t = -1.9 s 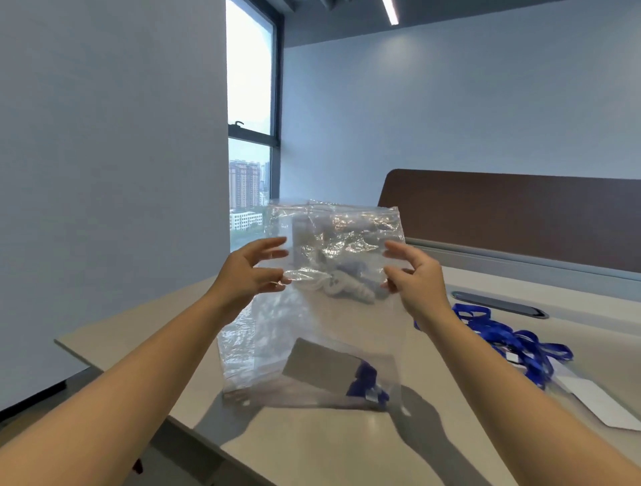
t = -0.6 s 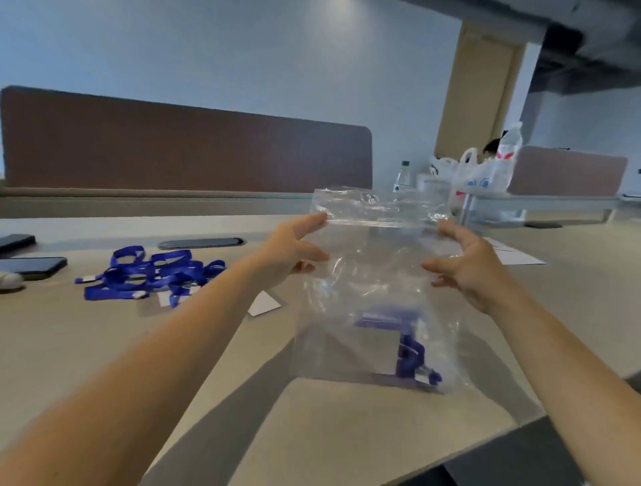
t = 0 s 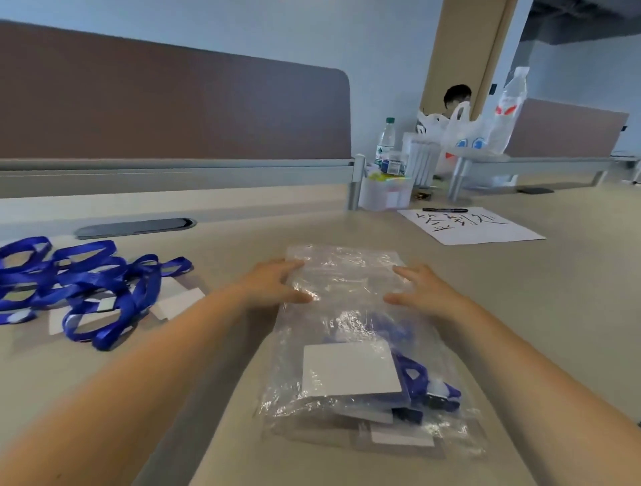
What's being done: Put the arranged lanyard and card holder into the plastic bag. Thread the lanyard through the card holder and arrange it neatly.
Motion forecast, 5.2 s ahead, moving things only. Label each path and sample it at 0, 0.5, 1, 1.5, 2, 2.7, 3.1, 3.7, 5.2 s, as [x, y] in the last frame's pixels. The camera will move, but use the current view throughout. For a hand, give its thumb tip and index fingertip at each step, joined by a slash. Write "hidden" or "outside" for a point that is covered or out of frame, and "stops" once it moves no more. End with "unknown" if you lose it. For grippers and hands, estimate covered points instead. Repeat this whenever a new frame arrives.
clear zip bag with badge and lanyard: [359, 336] [366, 342] [359, 318] stops
clear card holder with white card: [180, 304] [180, 304] [180, 304] [186, 313] [158, 314] outside outside outside outside
blue lanyard with black buckle: [115, 299] [115, 299] [115, 299] [115, 299] [115, 299] [115, 299] [73, 313] [55, 338] [56, 329]
left hand: [315, 298]/[304, 260] [286, 291]/[282, 261] [124, 346]/[118, 306] [67, 348]/[48, 309] [117, 315]/[126, 306] outside outside outside outside
right hand: [378, 296]/[388, 265] [366, 285]/[371, 257] [190, 324]/[204, 301] [168, 349]/[200, 303] [134, 348]/[170, 273] [91, 310]/[95, 290] [59, 308]/[66, 308] [5, 310]/[11, 294] outside

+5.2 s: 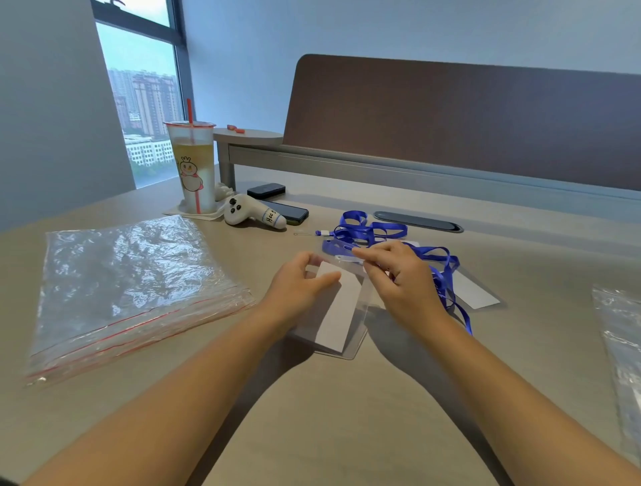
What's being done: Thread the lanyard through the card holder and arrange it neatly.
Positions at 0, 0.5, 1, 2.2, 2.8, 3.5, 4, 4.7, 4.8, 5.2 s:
clear card holder with white card: [333, 306] [331, 314] [310, 294] [280, 253] [293, 294] [338, 290] [320, 292] [208, 252] [186, 249] [130, 263]
blue lanyard with black buckle: [441, 281] [443, 283] [428, 289] [370, 279] [378, 312] [413, 304] [401, 321] [284, 264] [256, 260] [213, 276]
blue lanyard with white clip: [454, 261] [454, 261] [454, 261] [454, 261] [454, 261] [466, 305] [459, 295] stops
left hand: [338, 265]/[331, 259] [334, 254]/[337, 279] [299, 235]/[300, 252] [266, 194]/[272, 215] [281, 236]/[283, 257] [334, 237]/[339, 256] [320, 232]/[321, 253] [195, 177]/[211, 193] [170, 174]/[184, 191] [118, 184]/[130, 204]
right hand: [366, 255]/[353, 236] [349, 277]/[344, 267] [343, 270]/[344, 268] [360, 235]/[351, 229] [397, 304]/[397, 302] [482, 289]/[476, 284] [368, 280]/[362, 271] [281, 225]/[274, 223] [265, 224]/[256, 223] [216, 211]/[210, 232]

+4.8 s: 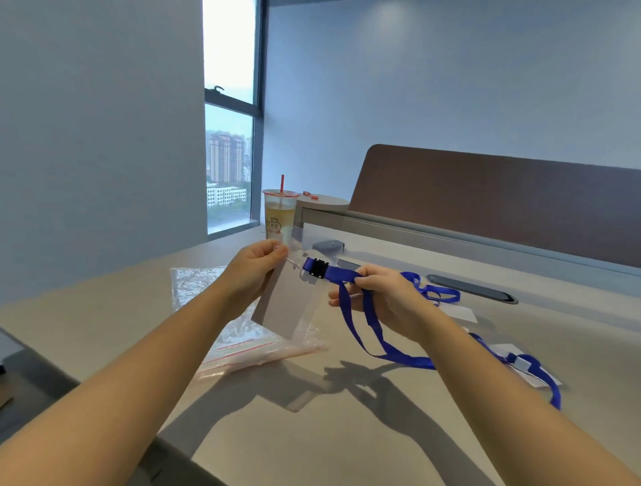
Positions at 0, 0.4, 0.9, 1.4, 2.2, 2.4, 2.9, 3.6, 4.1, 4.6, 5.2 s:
clear card holder with white card: [291, 296] [253, 302] [255, 331] [267, 350] [287, 362] [282, 353] [264, 314] [264, 319] [266, 339] [281, 367] [273, 344]
blue lanyard with black buckle: [366, 313] [340, 321] [336, 335] [355, 342] [355, 332] [354, 325] [352, 298] [342, 315] [333, 318] [336, 345] [323, 317]
left hand: [287, 241]/[296, 254] [253, 246]/[261, 260] [266, 273]/[270, 286] [292, 298]/[296, 308] [323, 322]/[338, 314] [318, 307]/[331, 303] [283, 259]/[286, 264] [285, 263]/[289, 263] [297, 283]/[306, 287] [324, 329]/[332, 335] [306, 297]/[308, 292]
right hand: [348, 282]/[344, 282] [314, 269]/[308, 284] [311, 304]/[307, 302] [321, 316]/[320, 319] [317, 293]/[310, 295] [317, 289]/[311, 286] [337, 264]/[333, 288] [325, 306]/[315, 308] [320, 314]/[321, 314] [321, 296]/[325, 300] [318, 300]/[316, 302]

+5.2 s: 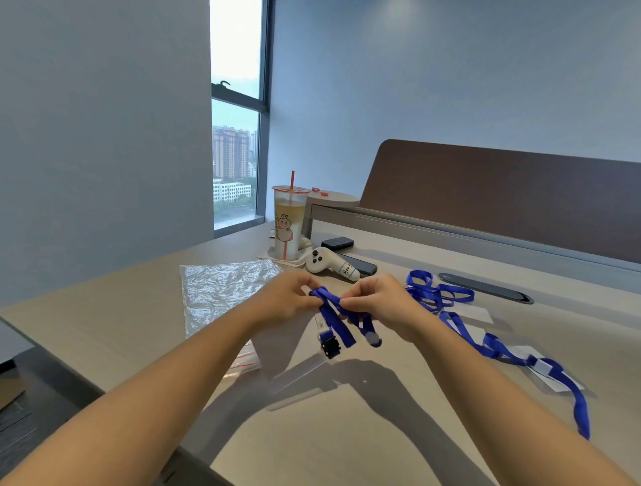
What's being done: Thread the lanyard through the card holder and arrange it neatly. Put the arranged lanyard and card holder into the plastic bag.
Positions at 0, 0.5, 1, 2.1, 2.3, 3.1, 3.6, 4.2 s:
clear card holder with white card: [290, 346] [296, 332] [298, 328] [294, 301] [289, 295] [266, 299] [275, 309] [253, 330]
blue lanyard with black buckle: [343, 319] [331, 297] [337, 306] [331, 298] [326, 294] [292, 280] [290, 272] [266, 285]
clear zip bag with red seal: [225, 301] [225, 301] [225, 301] [225, 301] [212, 325] [208, 321] [219, 314] [216, 322]
left hand: [324, 298]/[326, 292] [322, 273]/[322, 269] [326, 279]/[330, 268] [218, 333]/[226, 333] [192, 335]/[213, 329] [243, 316]/[249, 270] [248, 270]/[250, 259] [241, 259]/[247, 258]
right hand: [338, 301]/[335, 304] [327, 295]/[330, 299] [327, 310]/[323, 304] [323, 297]/[321, 288] [318, 291]/[318, 281] [294, 286]/[287, 277] [294, 273]/[285, 246] [268, 261]/[273, 271]

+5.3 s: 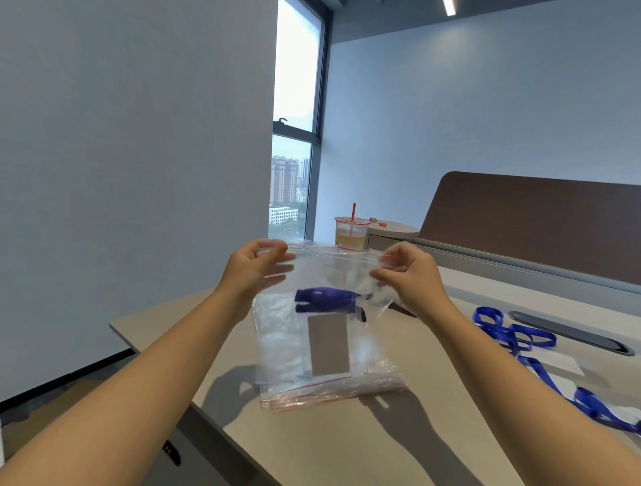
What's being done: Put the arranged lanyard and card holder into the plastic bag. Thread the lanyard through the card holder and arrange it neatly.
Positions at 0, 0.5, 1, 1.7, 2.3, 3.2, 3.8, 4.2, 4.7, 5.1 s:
clear card holder with white card: [329, 343] [335, 344] [333, 335] [446, 410] outside hidden outside outside stops
blue lanyard with black buckle: [329, 300] [336, 307] [340, 301] [436, 303] outside outside outside outside stops
clear zip bag with red seal: [322, 316] [336, 311] [341, 296] [441, 320] outside outside outside outside stops
blue lanyard with white clip: [586, 403] [586, 403] [586, 403] [586, 403] [586, 403] [586, 403] [586, 403] [586, 403] [586, 403] outside
left hand: [284, 242]/[286, 242] [292, 278]/[300, 287] [289, 264]/[297, 275] [374, 241]/[372, 205] [613, 343]/[601, 279] outside outside outside [631, 460]/[600, 404] [603, 448]/[584, 402]
right hand: [367, 269]/[376, 259] [375, 272]/[375, 284] [396, 271]/[384, 278] [523, 239]/[542, 202] outside outside outside outside outside [640, 425]/[631, 426]

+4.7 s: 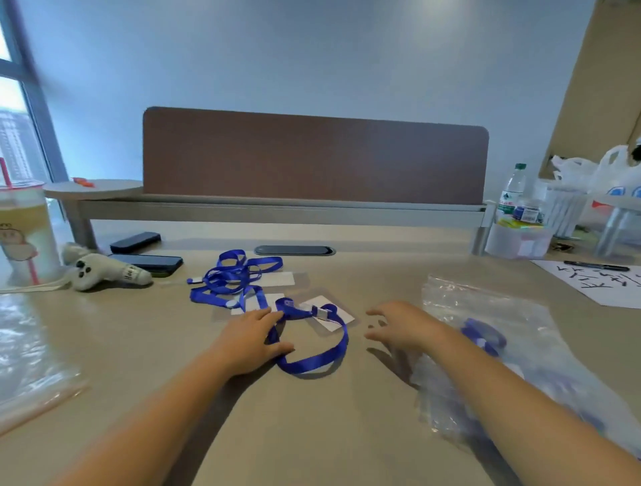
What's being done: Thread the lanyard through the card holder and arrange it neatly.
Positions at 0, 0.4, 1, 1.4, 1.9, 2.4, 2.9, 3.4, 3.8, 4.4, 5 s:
clear card holder with white card: [327, 313] [327, 313] [327, 313] [326, 319] [312, 296] [238, 319] [181, 327] [140, 326] [133, 321] [137, 326] [136, 343]
blue lanyard with white clip: [312, 336] [285, 336] [351, 325] [360, 321] [348, 315] [270, 333] [228, 358] [185, 345] [185, 337] [178, 344] [201, 332]
left hand: [297, 341]/[287, 305] [277, 343]/[274, 309] [316, 299]/[309, 279] [331, 312]/[312, 283] [310, 280]/[281, 259] [231, 308]/[187, 279] [158, 327]/[122, 294] [152, 328]/[107, 266] [148, 315]/[102, 325] [138, 323]/[131, 293] [146, 328]/[142, 306]
right hand: [361, 331]/[363, 308] [307, 309]/[308, 311] [392, 303]/[386, 302] [383, 297]/[378, 295] [362, 281]/[363, 286] [304, 283]/[297, 285] [239, 294]/[227, 293] [168, 306]/[167, 314] [170, 289]/[177, 274] [163, 302]/[165, 283] [157, 294]/[163, 287]

